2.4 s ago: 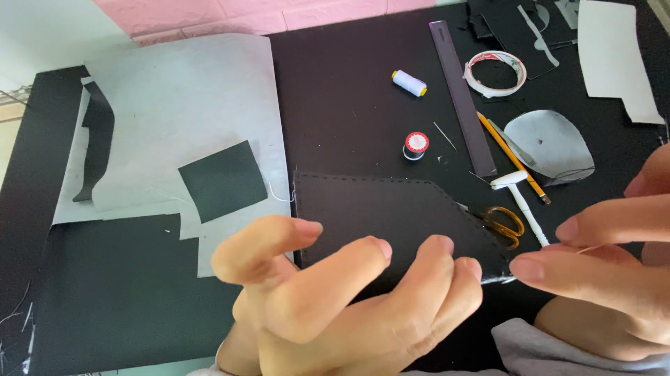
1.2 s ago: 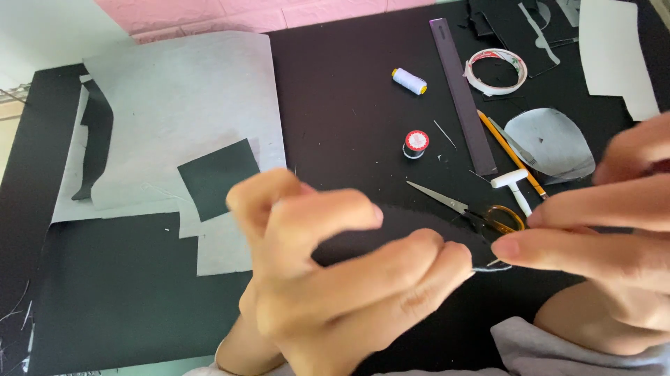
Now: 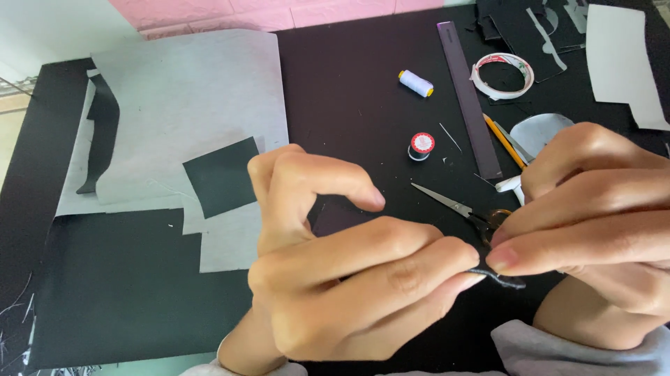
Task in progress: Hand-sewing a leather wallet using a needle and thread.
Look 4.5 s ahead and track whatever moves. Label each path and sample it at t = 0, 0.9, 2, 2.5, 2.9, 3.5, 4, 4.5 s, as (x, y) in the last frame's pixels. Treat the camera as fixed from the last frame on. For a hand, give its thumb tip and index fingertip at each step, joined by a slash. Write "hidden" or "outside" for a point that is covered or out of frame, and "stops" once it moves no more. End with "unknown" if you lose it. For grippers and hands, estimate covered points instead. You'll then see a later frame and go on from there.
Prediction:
black leather wallet with embroidered stars: (408, 245) (410, 240) (422, 285) (418, 288) (411, 284) (413, 286) (422, 222) (421, 228)
sewing needle with black thread: hidden hidden (510, 288) (510, 295) (517, 273) (496, 298) (561, 276) (578, 286)
left hand: (463, 236)/(460, 253) (430, 225)/(453, 260) (471, 255)/(483, 267) (475, 257)/(479, 269) (465, 248)/(469, 262) (472, 256)/(470, 272) (452, 287)/(480, 268) (498, 280)/(469, 258)
right hand: (553, 233)/(498, 254) (577, 211)/(504, 250) (568, 243)/(497, 266) (569, 261)/(504, 265) (548, 235)/(511, 256) (549, 256)/(497, 262) (586, 255)/(559, 193) (576, 276)/(558, 277)

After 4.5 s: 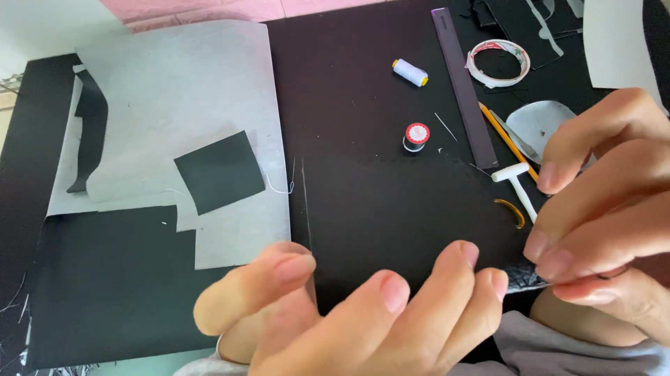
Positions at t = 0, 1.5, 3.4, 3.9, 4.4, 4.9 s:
black leather wallet with embroidered stars: (408, 225) (416, 255) (351, 143) (313, 112) (389, 197) (403, 229)
sewing needle with black thread: (571, 280) (453, 201) hidden hidden (564, 186) (447, 197)
left hand: (487, 277)/(457, 255) (437, 191)/(435, 195) (339, 89)/(342, 100) (283, 59)/(290, 77) (378, 133)/(381, 143) (417, 191)/(409, 183)
right hand: (569, 270)/(550, 271) (457, 157)/(458, 186) unknown

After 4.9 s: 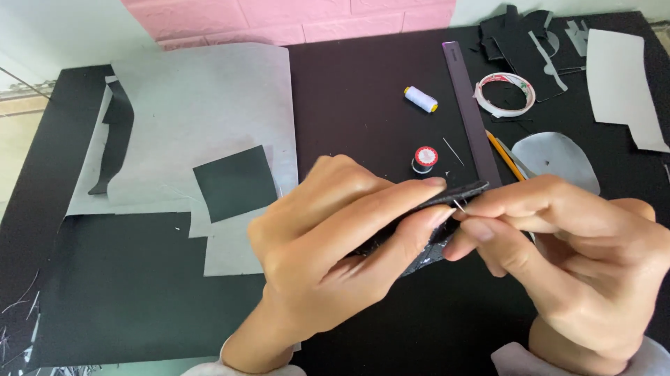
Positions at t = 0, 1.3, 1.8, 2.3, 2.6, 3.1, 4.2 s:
black leather wallet with embroidered stars: (424, 230) (424, 248) (408, 162) (406, 138) (409, 127) (404, 145) (418, 219)
sewing needle with black thread: (461, 207) (466, 200) (439, 167) (442, 148) (442, 141) (432, 162) (487, 202)
left hand: (437, 197)/(431, 189) (437, 187)/(436, 188) (411, 137)/(388, 80) (411, 145)/(398, 102) (424, 179)/(398, 78) (398, 123)/(398, 106) (446, 196)/(441, 183)
right hand: (475, 213)/(469, 214) (493, 210)/(478, 202) (453, 169)/(444, 170) (455, 152)/(448, 149) (456, 145)/(450, 143) (450, 161)/(441, 163) (511, 211)/(494, 198)

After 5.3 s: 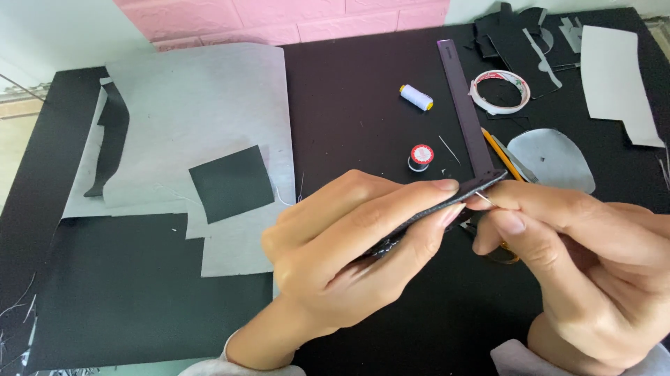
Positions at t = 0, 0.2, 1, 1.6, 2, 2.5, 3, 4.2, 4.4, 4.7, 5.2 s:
black leather wallet with embroidered stars: (419, 219) (419, 219) (412, 182) (412, 187) (408, 183) (410, 171) (407, 178) (398, 172) (400, 164) (406, 169) (429, 185)
sewing needle with black thread: (484, 197) (484, 198) (491, 213) hidden hidden hidden hidden (459, 190) (458, 184) (462, 190) (469, 206)
left hand: (447, 193)/(440, 187) (448, 194)/(441, 189) (457, 206)/(455, 204) (459, 212)/(462, 218) (461, 204)/(458, 208) (456, 197)/(440, 191) (458, 197)/(443, 212) (444, 197)/(437, 195) (431, 185)/(429, 182) (433, 189)/(436, 192) (439, 178)/(437, 197)
right hand: (507, 201)/(484, 194) (508, 205)/(484, 195) (513, 208)/(493, 208) (518, 210)/(502, 222) (517, 197)/(497, 213) (481, 204)/(467, 212) (493, 201)/(479, 227) (482, 193)/(463, 220) (467, 200)/(459, 199) (475, 203)/(463, 217) (474, 188)/(469, 180)

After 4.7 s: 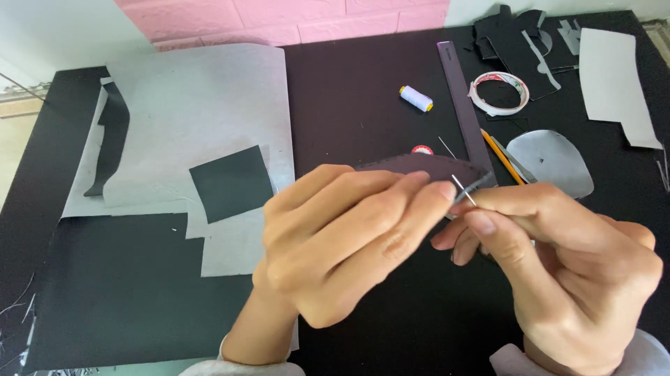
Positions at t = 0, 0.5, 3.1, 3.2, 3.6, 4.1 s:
black leather wallet with embroidered stars: (408, 169) (430, 185) (408, 246) (408, 241) (415, 234) (468, 211)
sewing needle with black thread: (464, 190) (470, 207) hidden hidden (457, 154) hidden
left hand: (435, 189)/(438, 192) (441, 179)/(438, 197) (432, 209)/(434, 197) (431, 204)/(433, 191) (439, 202)/(439, 197) (441, 200)/(444, 216)
right hand: (476, 204)/(465, 218) (475, 188)/(470, 180) unknown

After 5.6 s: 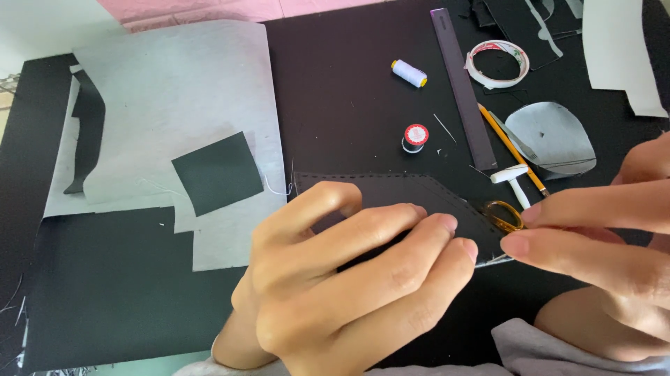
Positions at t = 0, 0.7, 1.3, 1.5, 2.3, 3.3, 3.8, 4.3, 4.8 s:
black leather wallet with embroidered stars: (393, 204) (410, 218) (419, 235) (420, 233) (424, 222) (436, 252) (416, 244) (418, 241) (421, 235)
sewing needle with black thread: (496, 258) (498, 261) (500, 274) (496, 275) (515, 251) (485, 244) (457, 195) (466, 207) (476, 221)
left hand: (447, 219)/(454, 254) (437, 248)/(451, 255) (448, 234)/(458, 264) (451, 233)/(456, 261) (451, 238)/(454, 253) (467, 226)/(464, 230) (447, 200)/(441, 193) (450, 206)/(447, 198) (451, 206)/(456, 207)
right hand: (553, 230)/(510, 240) (562, 235)/(507, 240) (582, 203)/(502, 246) (577, 216)/(498, 247) (536, 269)/(549, 204) (501, 210)/(484, 221) (464, 160)/(463, 191) (467, 169)/(464, 193) (475, 173)/(475, 197)

